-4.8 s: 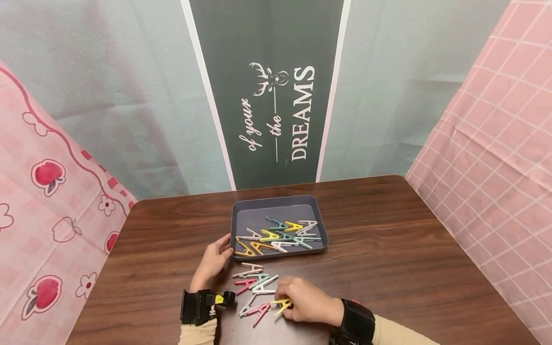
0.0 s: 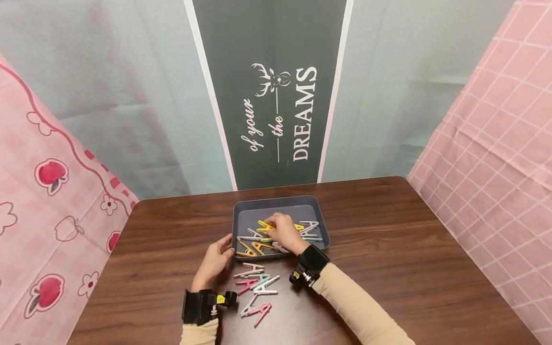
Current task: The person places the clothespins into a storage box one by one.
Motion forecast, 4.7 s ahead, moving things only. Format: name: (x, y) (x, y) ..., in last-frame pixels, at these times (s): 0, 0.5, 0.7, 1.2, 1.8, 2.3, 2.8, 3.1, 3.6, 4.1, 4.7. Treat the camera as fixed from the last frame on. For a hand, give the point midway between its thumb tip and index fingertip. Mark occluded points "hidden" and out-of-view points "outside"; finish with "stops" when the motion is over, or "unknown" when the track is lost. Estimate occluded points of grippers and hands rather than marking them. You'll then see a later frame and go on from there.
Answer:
right hand: (270, 229) (271, 224) (271, 224) (273, 225) (275, 224) (273, 232) (268, 242) (264, 251) (261, 264) (263, 284) (264, 318)

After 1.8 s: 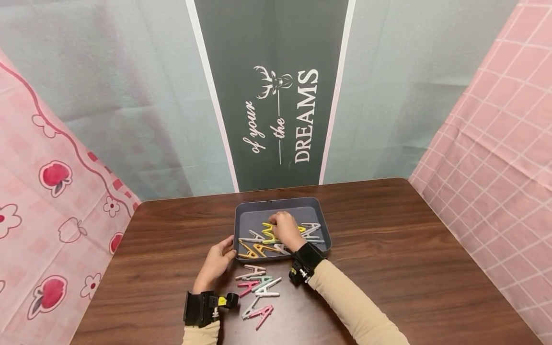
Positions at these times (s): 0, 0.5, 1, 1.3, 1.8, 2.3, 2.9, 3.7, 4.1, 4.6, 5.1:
pink clothespin: (264, 313) (264, 313) (264, 313) (264, 313) (264, 313) (264, 313) (263, 313) (262, 318) (263, 315) (269, 298) (275, 285)
light gray clothespin: (250, 310) (250, 310) (250, 310) (250, 310) (250, 310) (250, 310) (250, 310) (248, 314) (252, 309) (259, 295) (266, 277)
right hand: (276, 226) (275, 233) (269, 244) (266, 252) (263, 265) (265, 286) (266, 320) (264, 325) (266, 322) (267, 300) (274, 288)

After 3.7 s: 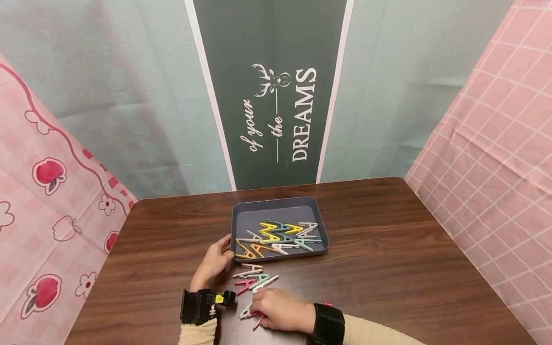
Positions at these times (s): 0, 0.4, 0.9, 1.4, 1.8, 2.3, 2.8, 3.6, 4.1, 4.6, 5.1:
pink clothespin: (260, 316) (261, 313) (266, 296) (272, 283) (278, 278) (286, 277) (285, 278) (284, 284) (285, 289) (285, 288) (281, 281)
light gray clothespin: (246, 312) (249, 308) (256, 293) (263, 275) (271, 270) (279, 267) stops
right hand: (261, 323) (263, 320) (264, 298) (272, 286) (281, 282) (291, 279) (288, 283) (292, 291) (293, 296) (291, 296) (285, 288)

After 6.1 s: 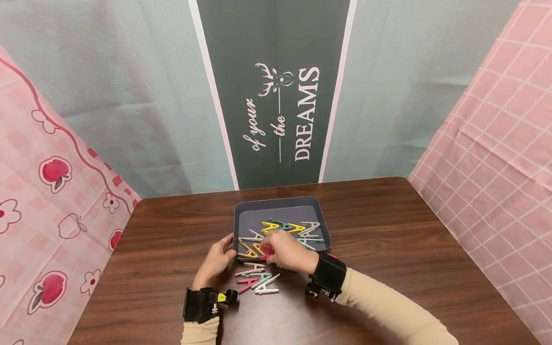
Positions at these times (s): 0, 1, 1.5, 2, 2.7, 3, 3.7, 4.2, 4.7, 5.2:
pink clothespin: (267, 251) (260, 227) (255, 222) (253, 220) (254, 223) (254, 224) stops
right hand: (268, 258) (263, 231) (258, 225) (256, 224) (257, 226) (258, 226) (257, 237) (257, 249) (263, 262) (275, 270)

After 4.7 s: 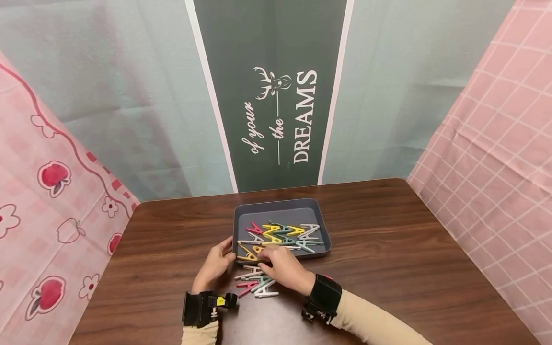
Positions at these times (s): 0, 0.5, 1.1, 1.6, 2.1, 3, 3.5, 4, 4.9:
light gray clothespin: hidden hidden (284, 268) (287, 276) (287, 278) (291, 261) (297, 246) (302, 229) (301, 218)
right hand: (262, 265) (274, 273) (296, 274) (299, 280) (300, 283) (302, 266) (307, 249) (312, 232) (311, 219)

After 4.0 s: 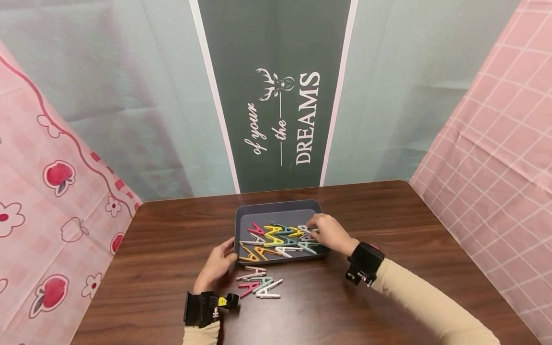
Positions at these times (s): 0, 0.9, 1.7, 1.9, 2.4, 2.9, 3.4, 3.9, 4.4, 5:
right hand: (314, 233) (313, 220) (314, 221) (312, 221) (305, 228) (297, 238) (294, 246) (285, 260) (279, 280) (277, 294)

